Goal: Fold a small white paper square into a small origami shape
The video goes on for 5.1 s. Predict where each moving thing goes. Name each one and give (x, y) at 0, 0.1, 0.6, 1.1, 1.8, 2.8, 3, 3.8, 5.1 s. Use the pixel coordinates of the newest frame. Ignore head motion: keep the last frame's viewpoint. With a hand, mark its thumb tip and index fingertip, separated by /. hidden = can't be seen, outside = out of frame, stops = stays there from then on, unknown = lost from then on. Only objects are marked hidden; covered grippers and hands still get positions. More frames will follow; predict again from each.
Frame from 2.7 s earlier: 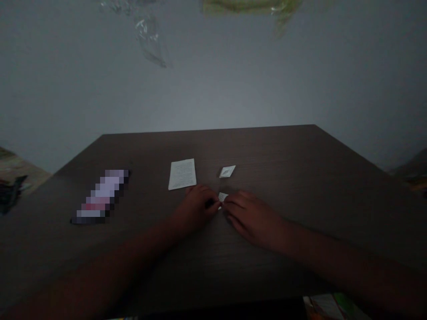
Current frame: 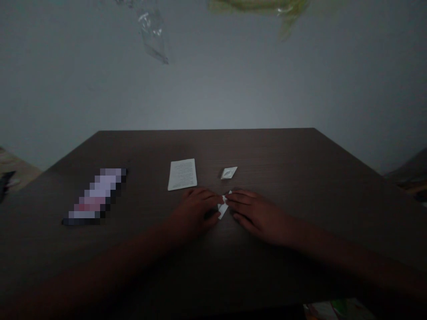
left hand: (216, 213)/(225, 207) (217, 213)/(224, 210) (220, 217)/(224, 217) (222, 226)/(220, 224) (219, 213)/(223, 216) (219, 222)/(222, 218) (217, 220)/(222, 218) (219, 220)/(222, 218) (214, 220)/(222, 210)
right hand: (232, 216)/(219, 204) (232, 219)/(219, 205) (231, 221)/(219, 201) (230, 222)/(222, 200) (229, 208)/(224, 208) (228, 213)/(225, 203) (231, 205)/(229, 196) (232, 194)/(235, 191) (233, 199)/(235, 192)

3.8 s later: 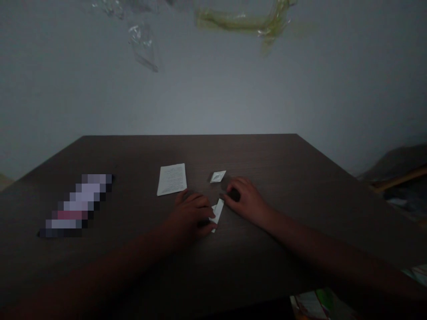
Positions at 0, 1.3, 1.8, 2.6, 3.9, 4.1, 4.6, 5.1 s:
left hand: (210, 224)/(213, 222) (205, 224)/(213, 214) (206, 228)/(216, 218) (211, 218)/(218, 216) (208, 224)/(217, 211) (208, 224)/(218, 213) (208, 219)/(215, 214) (205, 210)/(210, 202)
right hand: (223, 197)/(225, 195) (223, 203)/(225, 195) (219, 211)/(221, 201) (217, 222)/(217, 209) (223, 198)/(228, 192) (223, 200)/(224, 193) (223, 214)/(222, 210) (223, 209)/(223, 212)

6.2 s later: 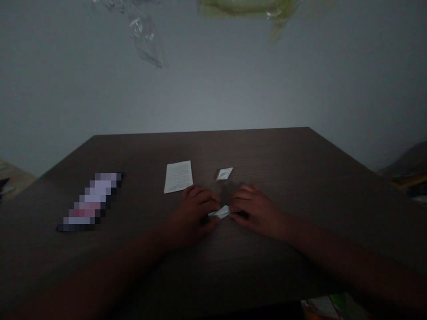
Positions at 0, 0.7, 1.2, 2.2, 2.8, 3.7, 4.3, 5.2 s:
left hand: (214, 218)/(220, 214) (214, 215)/(217, 216) (211, 213)/(218, 216) (206, 216)/(217, 217) (202, 218)/(213, 216) (210, 213)/(218, 212) (210, 217)/(214, 208) (207, 209)/(214, 208)
right hand: (229, 214)/(230, 216) (232, 214)/(230, 217) (233, 213)/(229, 217) (232, 212)/(230, 217) (238, 214)/(233, 216) (226, 213)/(227, 218) (233, 207)/(231, 212) (230, 207)/(227, 211)

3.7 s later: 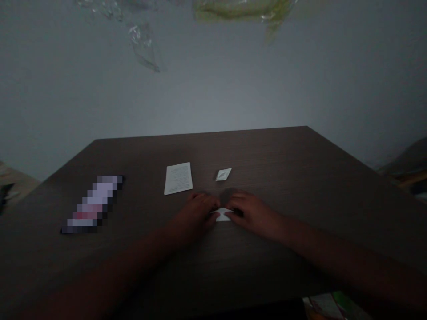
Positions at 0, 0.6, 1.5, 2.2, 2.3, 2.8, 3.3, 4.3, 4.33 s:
small white folded origami paper: (223, 214) (222, 208) (223, 207) stops
right hand: (227, 213)/(227, 218) (234, 207)/(232, 212) (230, 207)/(228, 211) (229, 206)/(227, 209) (229, 206)/(227, 209) (229, 206)/(227, 208) (226, 208)/(226, 212) stops

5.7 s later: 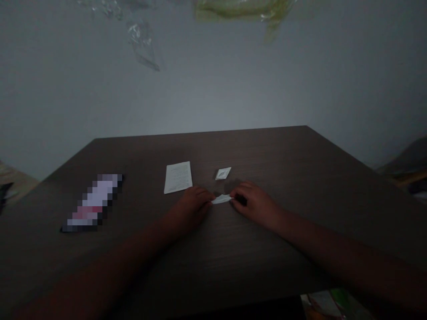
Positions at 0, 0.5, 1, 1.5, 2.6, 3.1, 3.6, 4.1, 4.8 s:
left hand: (208, 203)/(215, 203) (207, 202)/(213, 202) (208, 203)/(213, 209) (208, 203)/(214, 208) (208, 205)/(210, 207) (217, 222)/(228, 212) (215, 224)/(228, 215) (216, 226)/(230, 217) (214, 228)/(228, 215)
right hand: (232, 201)/(230, 203) (237, 202)/(234, 204) (238, 201)/(233, 206) (238, 202)/(235, 208) (229, 204)/(229, 208) (229, 208)/(229, 213) (231, 212)/(227, 210) (230, 213)/(227, 210) (232, 215)/(224, 219)

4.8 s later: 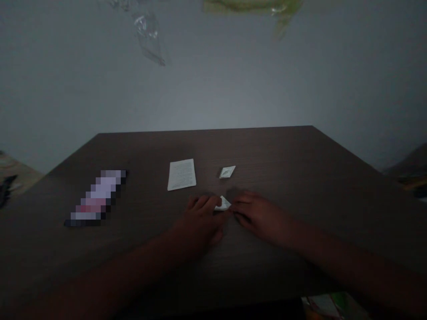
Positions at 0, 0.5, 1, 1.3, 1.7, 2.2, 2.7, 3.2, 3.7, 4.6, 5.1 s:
small white folded origami paper: (223, 204) (224, 205) (228, 209) (228, 212) (227, 214) (226, 212) (226, 213) (226, 214) (227, 213) (229, 218) (228, 213)
left hand: (217, 225)/(231, 213) (219, 236)/(230, 237) (230, 256)/(232, 257) (222, 219)/(231, 215) (222, 216)/(227, 211) (222, 213)/(219, 214) (223, 217)/(222, 219) (222, 217)/(226, 218) (216, 220)/(229, 221) (229, 240)/(220, 238) (224, 225)/(220, 227)
right hand: (235, 214)/(227, 217) (235, 213)/(228, 202) (233, 211)/(226, 200) (231, 211)/(223, 202) (229, 221)/(223, 211) (228, 216)/(229, 219) (230, 214)/(228, 216) (231, 214)/(231, 220) (239, 222)/(237, 231) (234, 211)/(231, 210) (237, 208)/(234, 211)

